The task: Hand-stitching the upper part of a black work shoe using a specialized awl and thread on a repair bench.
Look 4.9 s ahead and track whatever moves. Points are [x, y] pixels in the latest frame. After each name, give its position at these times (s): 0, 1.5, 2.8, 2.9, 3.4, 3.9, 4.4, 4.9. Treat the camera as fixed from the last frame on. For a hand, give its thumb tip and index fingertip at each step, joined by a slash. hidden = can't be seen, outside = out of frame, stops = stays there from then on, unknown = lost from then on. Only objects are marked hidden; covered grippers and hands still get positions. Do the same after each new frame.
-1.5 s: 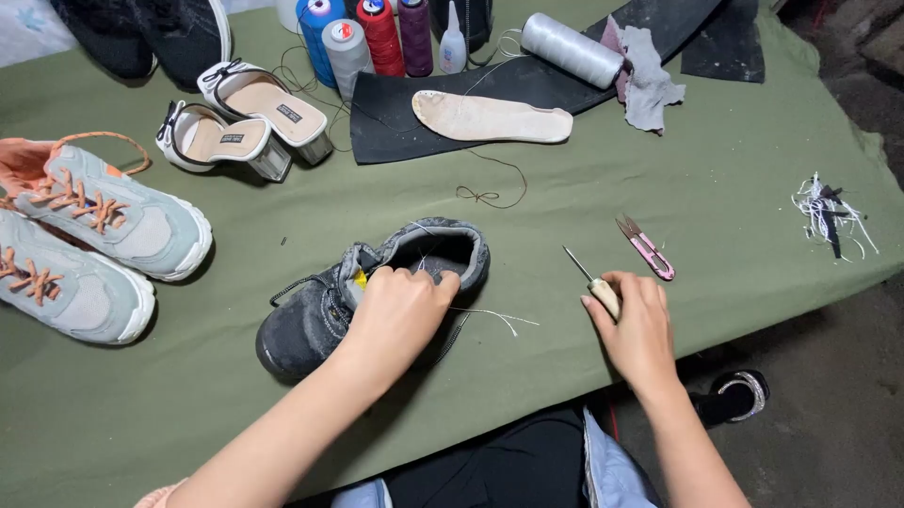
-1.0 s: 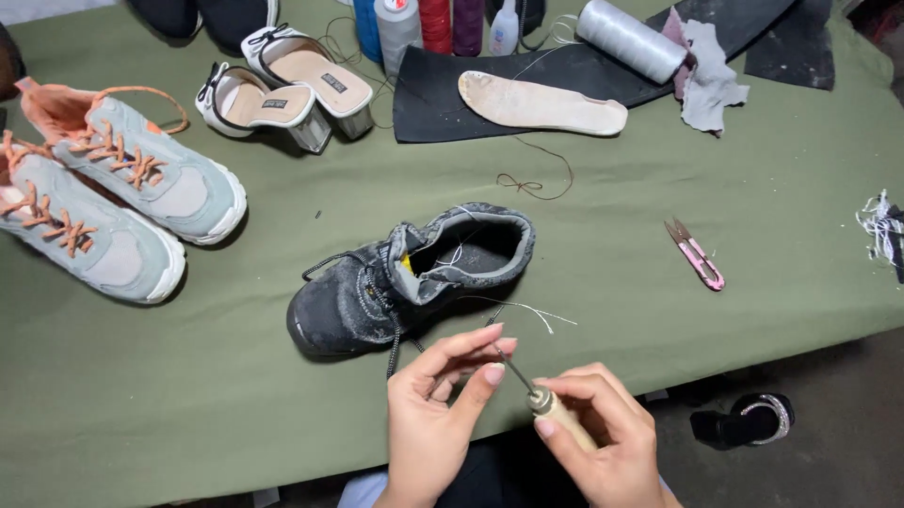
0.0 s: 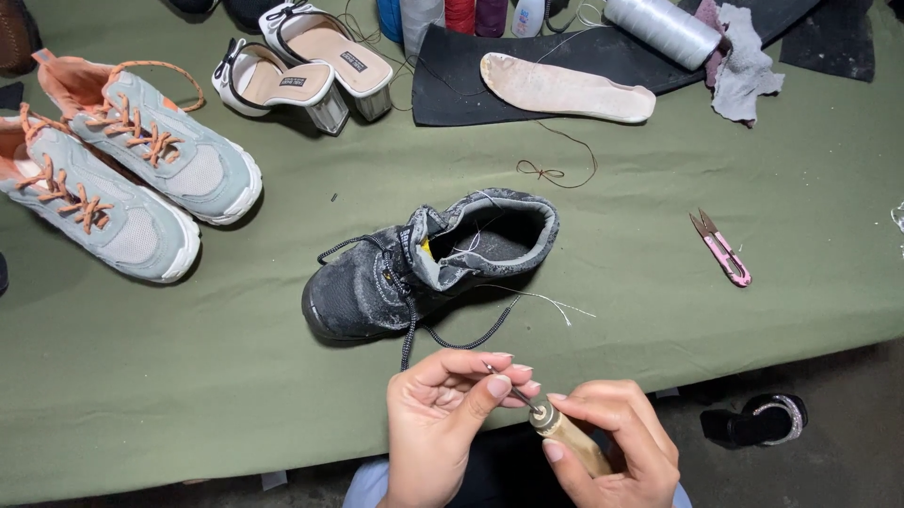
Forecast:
black work shoe: [427, 267] [427, 267] [427, 267] [427, 267] [417, 271] [418, 180] [415, 304] [426, 320]
wooden-handled awl: [552, 425] [543, 425] [545, 425] [577, 402] [589, 370] [608, 363] [576, 334] [504, 312]
white stitching thread: [548, 299] [548, 299] [548, 299] [548, 299] [548, 299] [482, 209] [424, 268] [439, 285]
left hand: [506, 377]/[508, 366] [511, 381]/[499, 377] [411, 322]/[423, 324] [404, 324]/[403, 332] [480, 257]/[487, 271] [435, 167]/[382, 203] [387, 242]/[393, 247] [405, 257]/[412, 253]
right hand: [549, 429]/[558, 402] [540, 437]/[534, 396] [558, 410]/[509, 416] [591, 391]/[542, 388] [580, 373]/[578, 349] [601, 365]/[595, 341] [570, 340]/[557, 319] [485, 320]/[486, 298]

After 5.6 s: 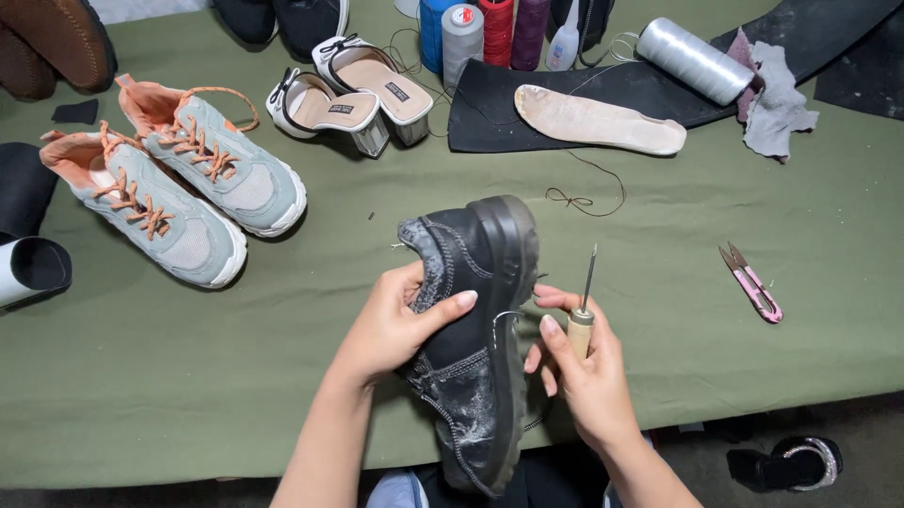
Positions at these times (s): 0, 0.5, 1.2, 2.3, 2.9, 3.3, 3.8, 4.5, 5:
black work shoe: [473, 339] [419, 292] [428, 296] [427, 292] [439, 309] [437, 308] [439, 307] [455, 321] [431, 307]
wooden-handled awl: [581, 327] [555, 364] [619, 365] [613, 393] [615, 395] [613, 394] [606, 392] [639, 338] [641, 326]
white stitching thread: [501, 317] [498, 339] [541, 338] [535, 329] [544, 337] [546, 336] [547, 334] [579, 347] [570, 344]
left hand: [472, 297]/[477, 278] [484, 296]/[479, 290] [451, 283]/[474, 293] [484, 288]/[475, 291] [493, 302]/[493, 316] [492, 304]/[484, 306] [503, 297]/[493, 305] [553, 263]/[546, 277] [508, 337]/[498, 302]
right hand: [546, 321]/[540, 309] [531, 358]/[524, 363] [594, 352]/[585, 352] [623, 384]/[575, 354] [626, 379]/[582, 349] [623, 380]/[578, 354] [615, 378]/[573, 354] [620, 340]/[628, 309] [629, 332]/[636, 304]

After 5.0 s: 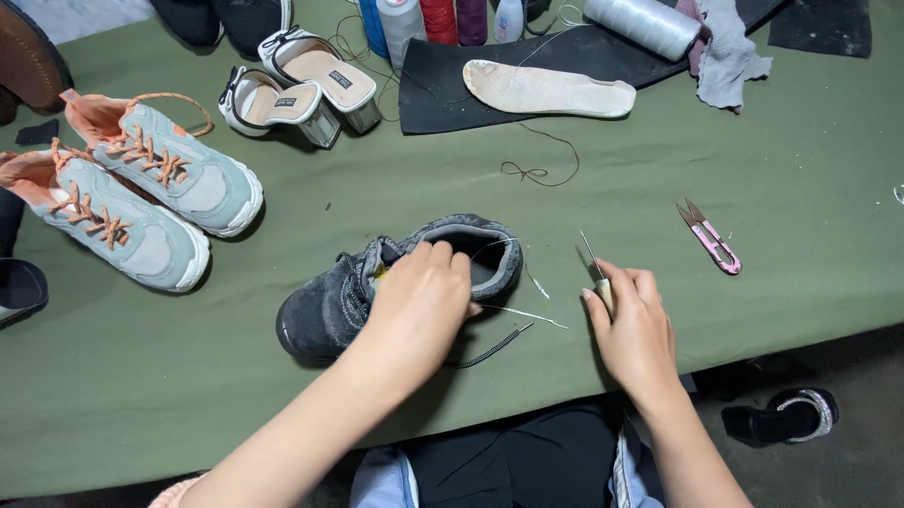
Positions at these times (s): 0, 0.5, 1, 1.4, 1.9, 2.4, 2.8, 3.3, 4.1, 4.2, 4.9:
white stitching thread: [523, 313] [523, 313] [533, 246] [484, 265] [487, 265] [510, 220] [499, 312] [481, 317] [484, 318] [485, 317] [502, 353]
left hand: [466, 312]/[452, 278] [442, 295]/[444, 303] [453, 303]/[457, 273] [449, 302]/[453, 275] [439, 312]/[451, 294] [491, 276]/[466, 284] [480, 264]/[463, 288] [471, 258]/[476, 270] [472, 258]/[473, 268] [473, 258]/[474, 269] [454, 333]/[435, 296]
right hand: [590, 298]/[597, 270] [556, 279]/[548, 238] [561, 256]/[554, 281] [539, 228]/[523, 278] [523, 200]/[517, 247] [552, 167]/[539, 208] [527, 313]/[525, 311] [495, 328]/[490, 333] [499, 320]/[497, 339] [497, 318]/[497, 337] [609, 394]/[600, 403]

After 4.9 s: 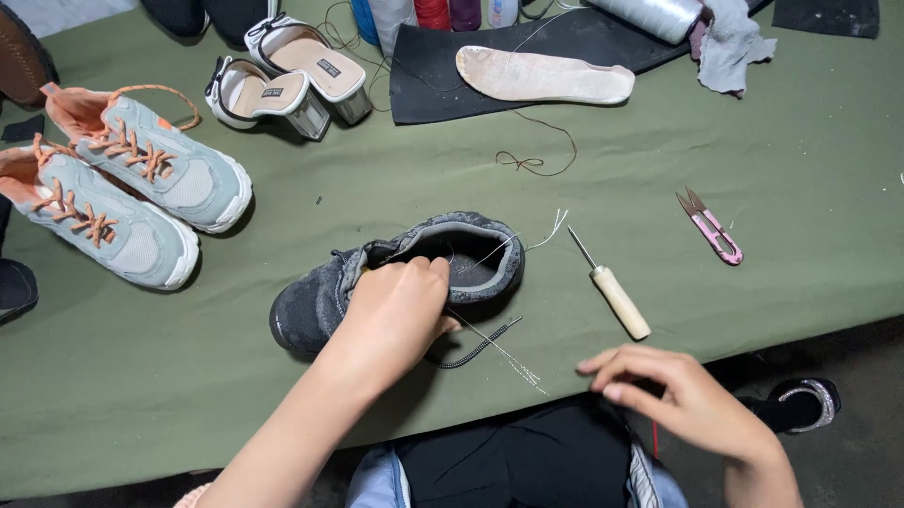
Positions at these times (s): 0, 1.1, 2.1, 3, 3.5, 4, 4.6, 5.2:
black work shoe: [393, 285] [400, 292] [435, 300] [422, 273] [406, 281] stops
wooden-handled awl: [609, 286] [589, 310] [551, 363] [581, 369] [550, 378] [510, 380] [487, 377] [494, 354]
pink thread snips: [710, 227] [710, 227] [710, 227] [710, 227] [710, 227] [712, 223] [722, 220] [530, 343]
white stitching thread: [497, 349] [433, 314] [481, 315] [475, 282] stops
left hand: [448, 329]/[428, 291] [404, 292]/[389, 284] [479, 241]/[451, 265] [436, 208]/[410, 178] [539, 345]/[560, 343] [496, 340]/[523, 356] [484, 335]/[499, 358] [492, 356]/[508, 389]
right hand: [606, 389]/[598, 398] [588, 312]/[579, 270] [541, 366]/[527, 330] [597, 364]/[566, 328] [562, 373]/[552, 358] [696, 217]/[715, 194] [747, 206]/[727, 223] [528, 347]/[524, 366]

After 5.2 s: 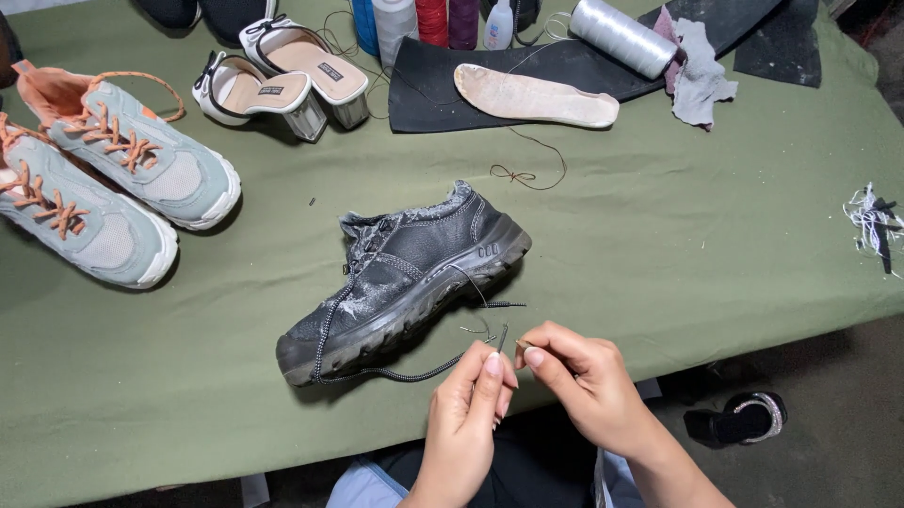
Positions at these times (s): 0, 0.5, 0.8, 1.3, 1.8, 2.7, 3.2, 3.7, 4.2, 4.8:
wooden-handled awl: [496, 358] [505, 357] [512, 360] [516, 363] [518, 362] [522, 375] [520, 383] [519, 397] [505, 369] [470, 318]
pink thread snips: [528, 349] [531, 345] [537, 349] [537, 354] [538, 354] [544, 368] [538, 377] [543, 390] [531, 356] [490, 296]
left hand: [495, 359]/[509, 393] [503, 365]/[512, 400] [508, 369]/[517, 401] [509, 379]/[509, 407] [513, 376]/[510, 411] [511, 387]/[512, 403] [506, 394]/[515, 390] [511, 409]/[513, 430] [494, 383]/[492, 409] [454, 330]/[453, 359]
right hand: [529, 352]/[524, 371] [531, 349]/[523, 368] [539, 351]/[527, 373] [539, 354]/[535, 376] [540, 356]/[534, 365] [545, 372]/[533, 357] [539, 384]/[500, 378] [542, 397]/[513, 369] [532, 364]/[503, 338] [494, 308]/[462, 287]

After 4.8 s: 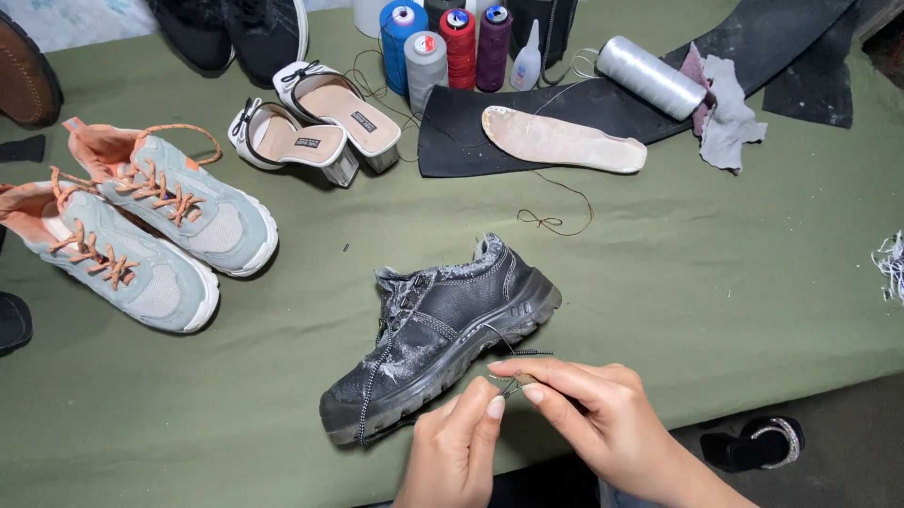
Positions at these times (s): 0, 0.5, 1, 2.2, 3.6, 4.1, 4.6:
wooden-handled awl: [506, 389] [507, 386] [508, 390] [504, 393] [528, 419] [522, 432] [517, 443]
pink thread snips: [530, 381] [524, 376] [527, 380] [544, 399] [566, 414] [569, 423] [562, 431]
left hand: [492, 404]/[490, 429] [499, 399]/[493, 420] [496, 400]/[490, 420] [491, 404]/[494, 417] [519, 428]/[500, 454] [516, 445]/[499, 473] [518, 451]/[497, 477]
right hand: [533, 392]/[501, 366] [525, 385]/[494, 365] [523, 387]/[493, 365] [526, 396]/[538, 382] [545, 415]/[555, 397] [546, 431]/[555, 409] [540, 443]/[549, 416]

